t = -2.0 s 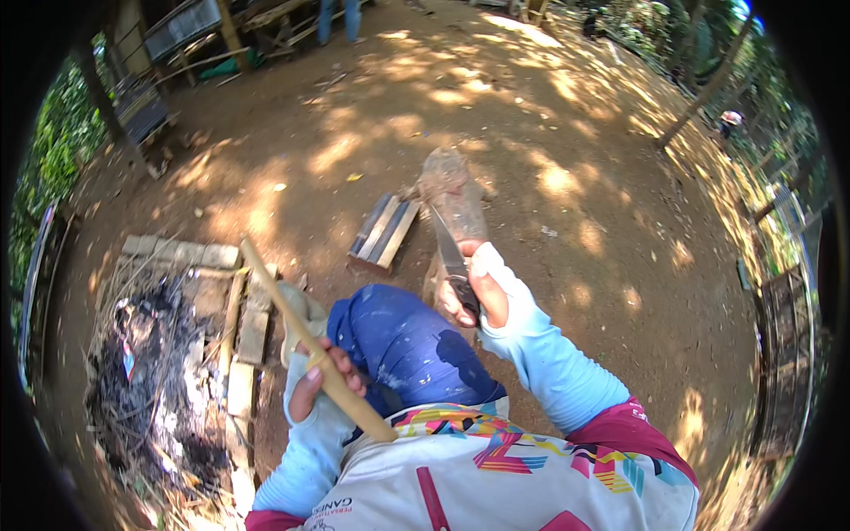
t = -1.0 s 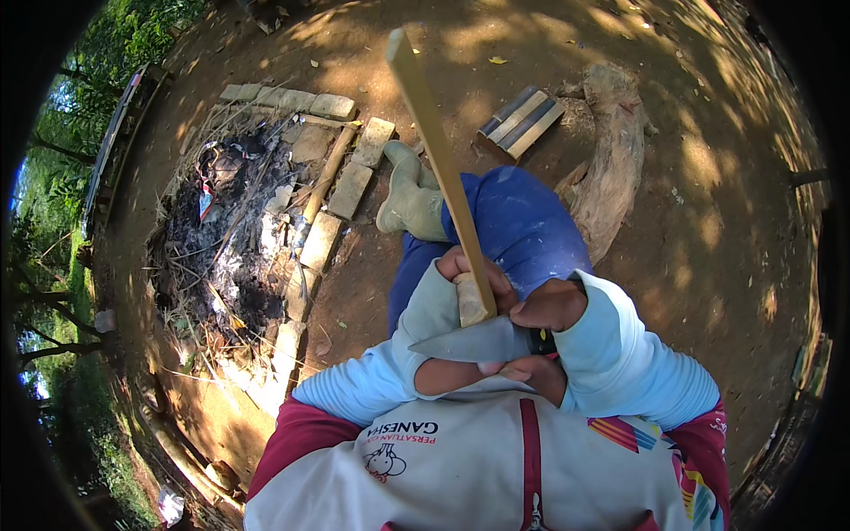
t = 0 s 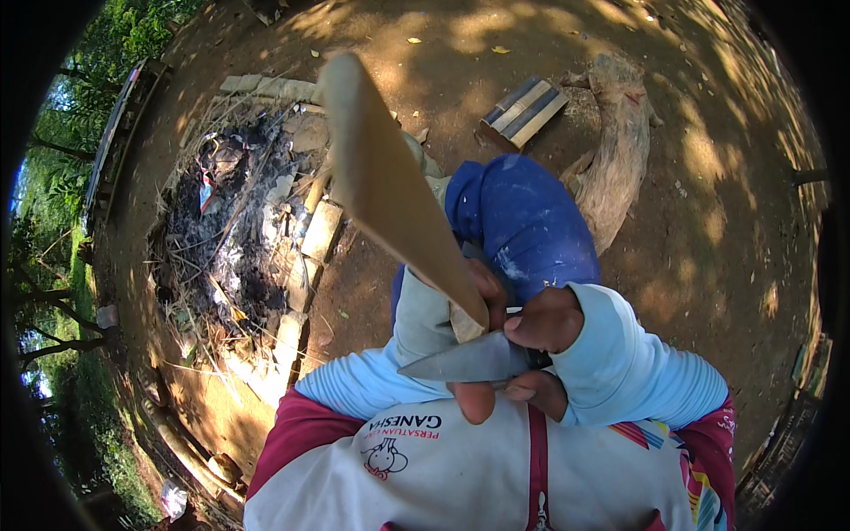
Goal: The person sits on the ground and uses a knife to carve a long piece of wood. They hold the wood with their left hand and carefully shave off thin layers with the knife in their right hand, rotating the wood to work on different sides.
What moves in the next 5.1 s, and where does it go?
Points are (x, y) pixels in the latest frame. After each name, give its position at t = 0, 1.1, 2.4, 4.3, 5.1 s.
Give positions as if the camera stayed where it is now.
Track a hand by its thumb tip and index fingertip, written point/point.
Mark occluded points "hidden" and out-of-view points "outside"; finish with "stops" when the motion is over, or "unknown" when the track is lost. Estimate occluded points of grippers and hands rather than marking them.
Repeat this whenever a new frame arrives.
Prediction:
long carved bamboo piece: (428, 246) (451, 249) (475, 257) (463, 244) (424, 248)
carving knife: (482, 358) (481, 346) (490, 340) (499, 331) (461, 320)
left hand: (472, 405)/(477, 288) (493, 410)/(460, 282) (511, 401)/(473, 273) (509, 393)/(473, 271) (471, 372)/(450, 266)
right hand: (502, 393)/(507, 338) (502, 372)/(505, 325) (508, 372)/(512, 322) (516, 361)/(522, 321) (481, 351)/(483, 306)

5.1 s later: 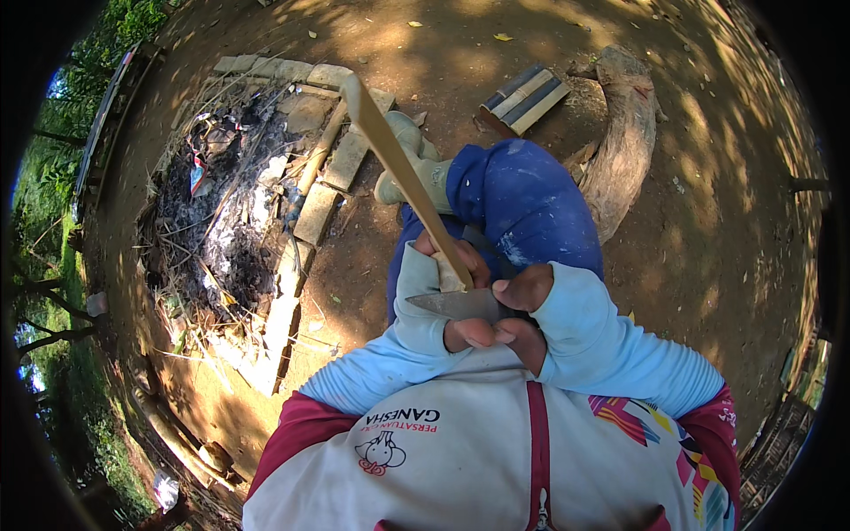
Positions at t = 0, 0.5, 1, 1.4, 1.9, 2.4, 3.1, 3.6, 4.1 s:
long carved bamboo piece: (434, 228) (461, 214) (497, 206) (499, 202) (493, 203) (491, 203) (490, 215) (485, 230) (477, 223)
carving knife: (471, 305) (502, 294) (511, 227) (521, 223) (522, 230) (531, 231) (523, 280) (503, 304) (520, 303)
left hand: (486, 361)/(459, 249) (523, 334)/(467, 232) (538, 301)/(492, 223) (540, 300)/(496, 227) (535, 301)/(492, 225) (536, 304)/(493, 229) (528, 340)/(486, 234) (512, 365)/(474, 247) (535, 351)/(478, 249)
right hand: (491, 339)/(494, 292) (521, 317)/(519, 276) (549, 251)/(529, 236) (545, 243)/(536, 238) (542, 243)/(538, 239) (546, 251)/(544, 245) (545, 293)/(537, 274) (527, 317)/(521, 299) (548, 313)/(542, 293)

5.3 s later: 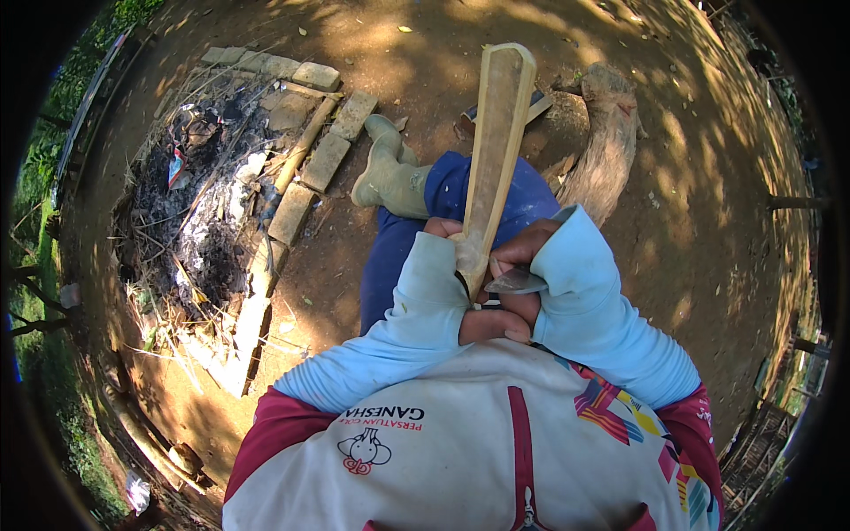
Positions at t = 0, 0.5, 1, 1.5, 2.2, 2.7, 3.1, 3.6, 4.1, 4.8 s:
long carved bamboo piece: (481, 223) (466, 215) (448, 212) (440, 214) (469, 209) (482, 205) (489, 213) (496, 209) (507, 214) (514, 214)
carving knife: (518, 283) (507, 262) (469, 271) (467, 269) (488, 220) (500, 217) (505, 233) (519, 222) (528, 234) (527, 230)
left hand: (521, 338)/(469, 234) (497, 317)/(464, 227) (470, 300)/(453, 224) (478, 290)/(448, 231) (511, 293)/(469, 227) (521, 295)/(478, 225) (525, 303)/(486, 231) (524, 283)/(479, 222) (521, 278)/(486, 224) (529, 286)/(486, 226)
right hand: (508, 277)/(504, 262) (500, 283)/(509, 249) (473, 297)/(481, 256) (479, 295)/(481, 255) (518, 239)/(511, 234) (519, 231)/(522, 231) (518, 244)/(519, 239) (542, 241)/(541, 234) (545, 247)/(550, 237) (542, 243)/(552, 240)

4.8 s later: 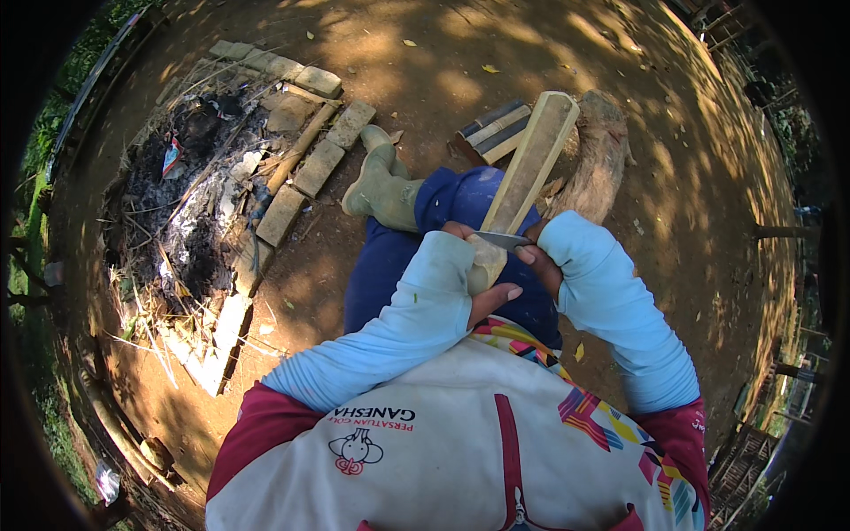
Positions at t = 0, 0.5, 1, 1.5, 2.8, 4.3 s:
long carved bamboo piece: (501, 227) (502, 230) (497, 227) (479, 223) (486, 262) (497, 267)
carving knife: (513, 242) (523, 245) (526, 247) (528, 244) (512, 252) (516, 275)
left hand: (511, 296)/(474, 237) (515, 302)/(474, 238) (512, 300)/(473, 242) (492, 278)/(468, 239) (494, 328)/(500, 270) (495, 338)/(509, 281)
right hand: (526, 255)/(536, 253) (541, 255)/(543, 253) (539, 260)/(543, 254) (534, 260)/(537, 252) (519, 257)/(526, 257) (522, 270)/(524, 266)

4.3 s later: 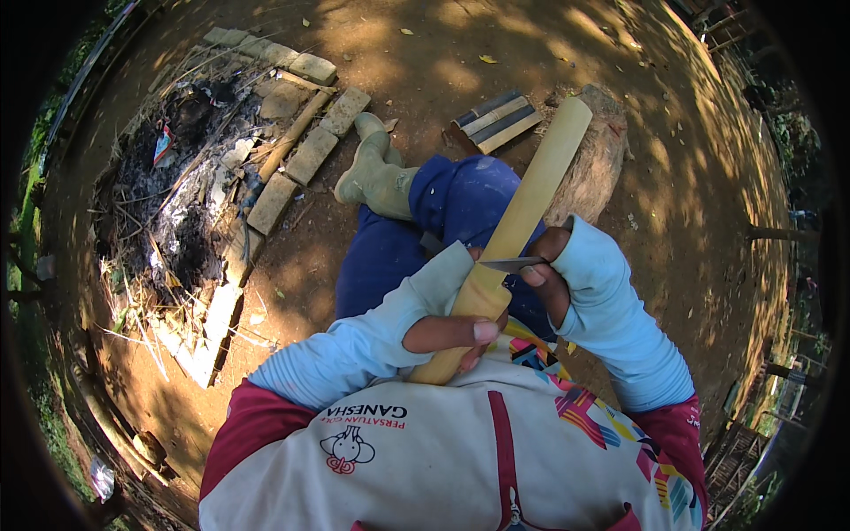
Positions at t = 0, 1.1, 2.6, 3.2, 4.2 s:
carving knife: (519, 264) (539, 232) (528, 248) (527, 243) (551, 223)
right hand: (526, 259)/(527, 256) (535, 244)/(537, 241) (532, 246)/(535, 246) (528, 246)/(530, 247) (548, 234)/(546, 234)

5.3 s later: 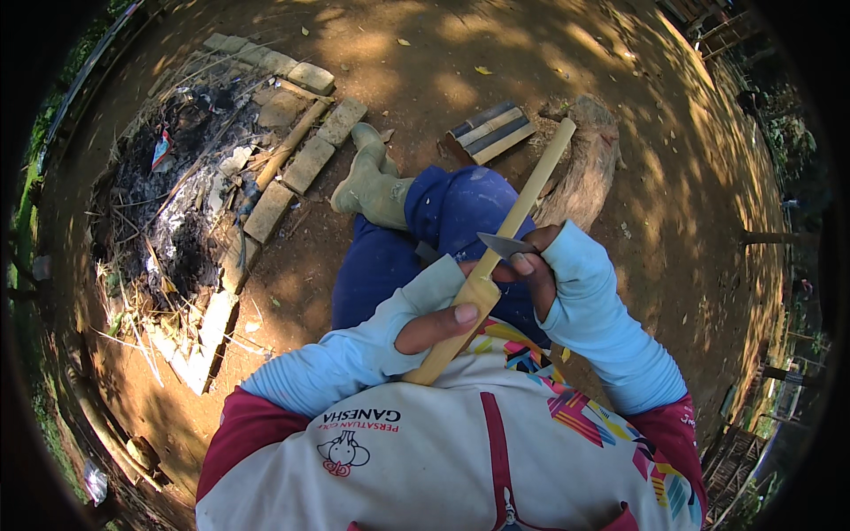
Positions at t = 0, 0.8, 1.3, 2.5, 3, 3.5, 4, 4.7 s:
carving knife: (513, 247) (508, 259) (526, 240) (503, 271) (522, 233) (501, 247) (489, 259) (507, 241)
left hand: (477, 310)/(500, 276) (481, 309)/(498, 269) (484, 313)/(496, 259) (487, 338)/(489, 269) (474, 333)/(496, 279) (469, 326)/(493, 282) (464, 323)/(491, 283) (452, 325)/(483, 276)
right hand: (523, 252)/(520, 251) (512, 272)/(515, 267) (532, 248)/(525, 245) (517, 278)/(515, 271) (532, 246)/(543, 241) (520, 260)/(517, 257) (509, 266)/(512, 258) (523, 254)/(524, 247)

